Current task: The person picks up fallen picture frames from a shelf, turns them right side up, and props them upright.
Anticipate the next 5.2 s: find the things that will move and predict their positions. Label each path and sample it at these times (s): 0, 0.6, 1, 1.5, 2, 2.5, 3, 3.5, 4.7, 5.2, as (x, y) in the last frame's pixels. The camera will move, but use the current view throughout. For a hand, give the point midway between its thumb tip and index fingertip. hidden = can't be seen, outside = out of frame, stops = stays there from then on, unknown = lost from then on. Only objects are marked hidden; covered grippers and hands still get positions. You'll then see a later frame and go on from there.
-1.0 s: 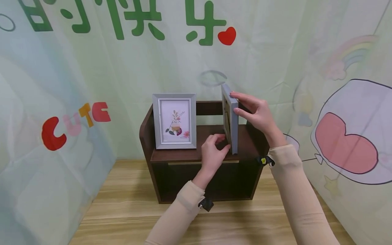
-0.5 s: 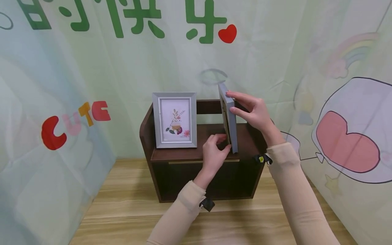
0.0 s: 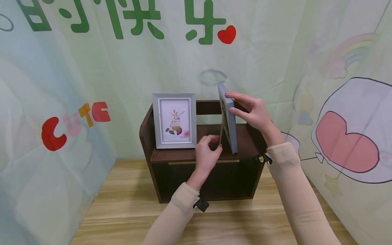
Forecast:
left hand: (213, 141) (203, 141) (199, 141) (198, 141) (200, 141) (216, 134) (223, 135) (218, 135) (200, 132) (200, 131)
right hand: (222, 104) (217, 105) (211, 106) (210, 107) (214, 102) (219, 107) (216, 112) (217, 113) (231, 119) (237, 123)

